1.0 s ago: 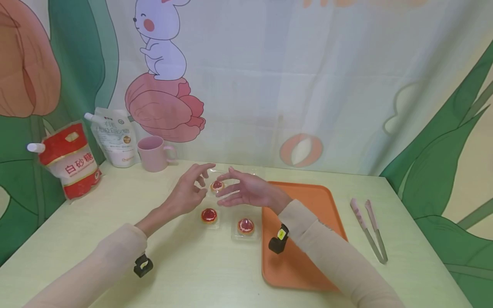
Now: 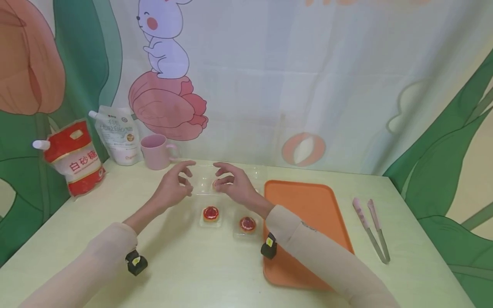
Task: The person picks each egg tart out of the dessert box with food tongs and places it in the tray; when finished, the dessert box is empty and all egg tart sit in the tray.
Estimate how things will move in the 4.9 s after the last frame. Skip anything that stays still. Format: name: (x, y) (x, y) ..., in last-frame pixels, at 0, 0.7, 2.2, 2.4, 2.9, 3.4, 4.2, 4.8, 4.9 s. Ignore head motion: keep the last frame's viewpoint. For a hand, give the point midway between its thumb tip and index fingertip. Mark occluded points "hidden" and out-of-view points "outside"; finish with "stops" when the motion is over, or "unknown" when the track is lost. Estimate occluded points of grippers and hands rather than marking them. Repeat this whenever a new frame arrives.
clear plastic dome lid: (203, 180) (181, 187) (171, 203) stops
left hand: (197, 174) (179, 181) (169, 196) (169, 196) (169, 194) (162, 184) (232, 210) (243, 215) (244, 213)
right hand: (217, 174) (195, 182) (184, 196) (184, 196) (189, 188) (207, 174) (254, 191) (254, 214) (253, 216)

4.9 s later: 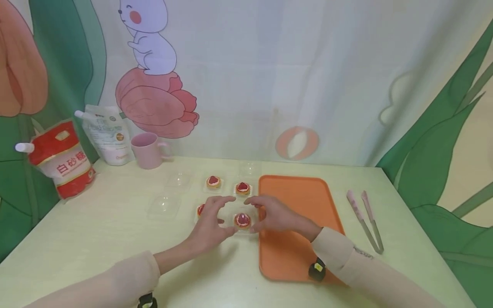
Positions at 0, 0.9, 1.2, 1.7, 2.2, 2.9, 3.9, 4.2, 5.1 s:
clear plastic dome lid: (243, 221) (242, 220) (242, 220) (242, 220) (242, 218) (242, 219) (241, 217) (244, 213) (270, 205)
left hand: (238, 209) (242, 215) (242, 215) (243, 215) (243, 213) (242, 214) (241, 213) (241, 211) (247, 216)
right hand: (247, 212) (245, 216) (245, 217) (246, 216) (247, 214) (246, 216) (245, 213) (248, 209) (272, 203)

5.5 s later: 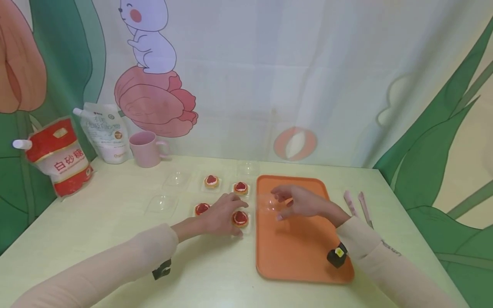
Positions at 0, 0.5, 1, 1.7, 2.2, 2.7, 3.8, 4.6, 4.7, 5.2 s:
clear plastic dome lid: (269, 204) (268, 201) (266, 195) (248, 190) (243, 184) (237, 183) (185, 203) (164, 229) (163, 232) (162, 233)
left hand: (246, 216) (246, 214) (245, 213) (247, 176) (242, 176) (230, 173) (183, 192) (164, 217) (163, 219) (162, 222)
right hand: (271, 201) (270, 198) (266, 193) (258, 185) (254, 180) (246, 172) (202, 194) (181, 222) (180, 224) (178, 224)

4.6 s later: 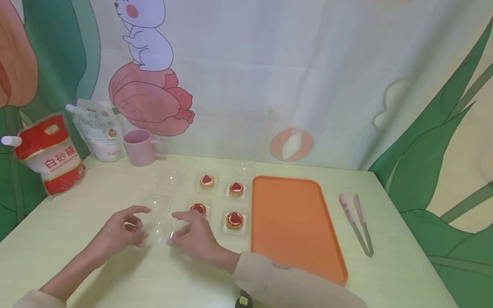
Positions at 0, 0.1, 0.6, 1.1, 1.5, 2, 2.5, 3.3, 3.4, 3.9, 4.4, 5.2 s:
left hand: (158, 217) (157, 219) (156, 222) (156, 221) (154, 218) (148, 214) (163, 188) (209, 175) stops
right hand: (176, 222) (175, 224) (172, 225) (171, 224) (172, 224) (182, 220) (223, 190) (297, 183) (303, 184) (325, 191) (345, 200) unknown

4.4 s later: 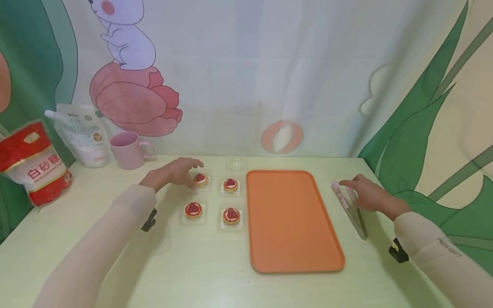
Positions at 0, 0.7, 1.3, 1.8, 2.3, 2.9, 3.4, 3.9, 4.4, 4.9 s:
pink-tipped metal tongs: (351, 208) (346, 211) (343, 214) (340, 212) (338, 211) (343, 186) (350, 173) (330, 173) (294, 164) (267, 156)

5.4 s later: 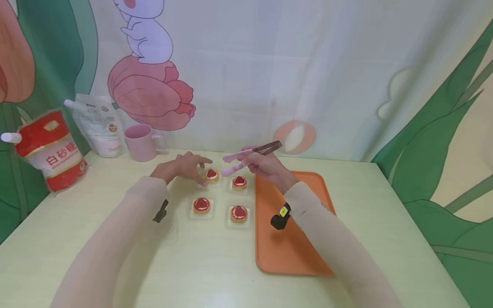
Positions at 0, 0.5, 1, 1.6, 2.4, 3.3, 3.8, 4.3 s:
pink-tipped metal tongs: (251, 156) (236, 161) (230, 162) (230, 162) (240, 158) (297, 169) stops
egg tart with red topping: (212, 175) (212, 175) (212, 175) (215, 175) (220, 170) (273, 179) (279, 183) (277, 183)
right hand: (243, 155) (231, 160) (225, 162) (226, 164) (233, 160) (285, 167) stops

